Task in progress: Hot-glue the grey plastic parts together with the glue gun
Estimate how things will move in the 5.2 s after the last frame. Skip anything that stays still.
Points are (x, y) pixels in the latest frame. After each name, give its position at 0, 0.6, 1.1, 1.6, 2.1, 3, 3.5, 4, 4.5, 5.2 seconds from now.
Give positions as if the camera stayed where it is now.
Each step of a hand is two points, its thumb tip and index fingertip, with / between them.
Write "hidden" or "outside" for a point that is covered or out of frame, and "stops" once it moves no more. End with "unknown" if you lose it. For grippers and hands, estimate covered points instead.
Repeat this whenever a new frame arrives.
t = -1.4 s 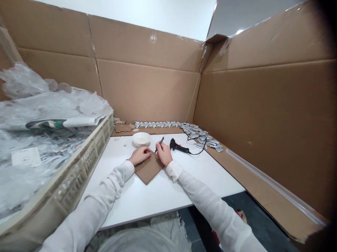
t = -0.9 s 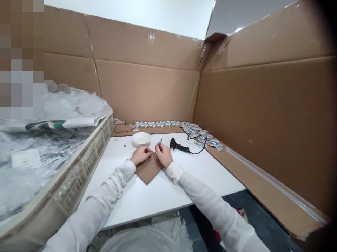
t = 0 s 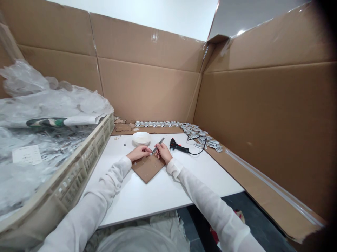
right hand: (155, 143)/(153, 146) (155, 143)/(153, 145) (154, 143)/(152, 145) (159, 140)/(158, 144) (156, 146)/(157, 148) (154, 147)/(153, 150) stops

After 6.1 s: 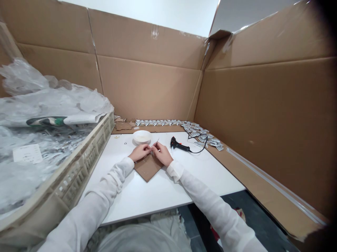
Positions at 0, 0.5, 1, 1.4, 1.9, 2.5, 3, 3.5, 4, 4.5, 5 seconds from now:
right hand: (152, 147)/(152, 149) (154, 147)/(151, 149) (157, 142)/(157, 145) (156, 143)/(157, 147) (155, 144)/(156, 147) (154, 144)/(155, 147) (154, 145)/(154, 147) (155, 145)/(154, 147) (155, 145)/(155, 147) (154, 144)/(152, 148) (157, 141)/(155, 148)

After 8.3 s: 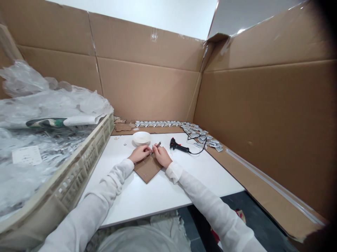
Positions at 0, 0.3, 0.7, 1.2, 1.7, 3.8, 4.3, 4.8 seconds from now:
metal tweezers: (156, 147) (157, 145) (157, 146) (156, 146) (165, 142) hidden hidden hidden
right hand: (153, 146)/(153, 152) (154, 146)/(153, 149) (154, 146)/(154, 150) (153, 147)/(153, 149) (164, 136)/(161, 141) unknown

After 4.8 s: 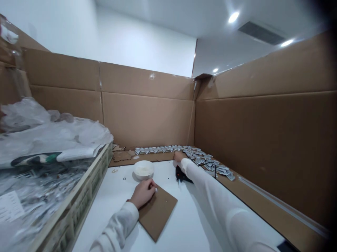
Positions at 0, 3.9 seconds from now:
right hand: (170, 153)/(172, 151) (148, 152)/(150, 150)

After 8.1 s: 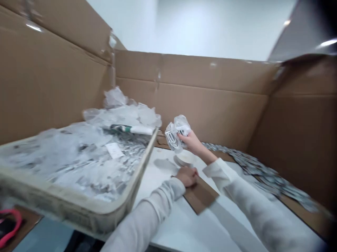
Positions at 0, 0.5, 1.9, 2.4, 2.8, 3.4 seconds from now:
thin translucent plastic bag: (180, 129) (201, 159) (209, 165) (199, 163) (196, 159) (189, 120)
stack of grey plastic parts: (174, 138) (203, 163) (205, 177) (198, 175) (198, 176) (197, 179)
right hand: (175, 134)/(174, 130) (205, 167)/(201, 156) (218, 160)/(209, 164) (207, 167)/(209, 170) (196, 175)/(197, 164) (194, 183)/(193, 178)

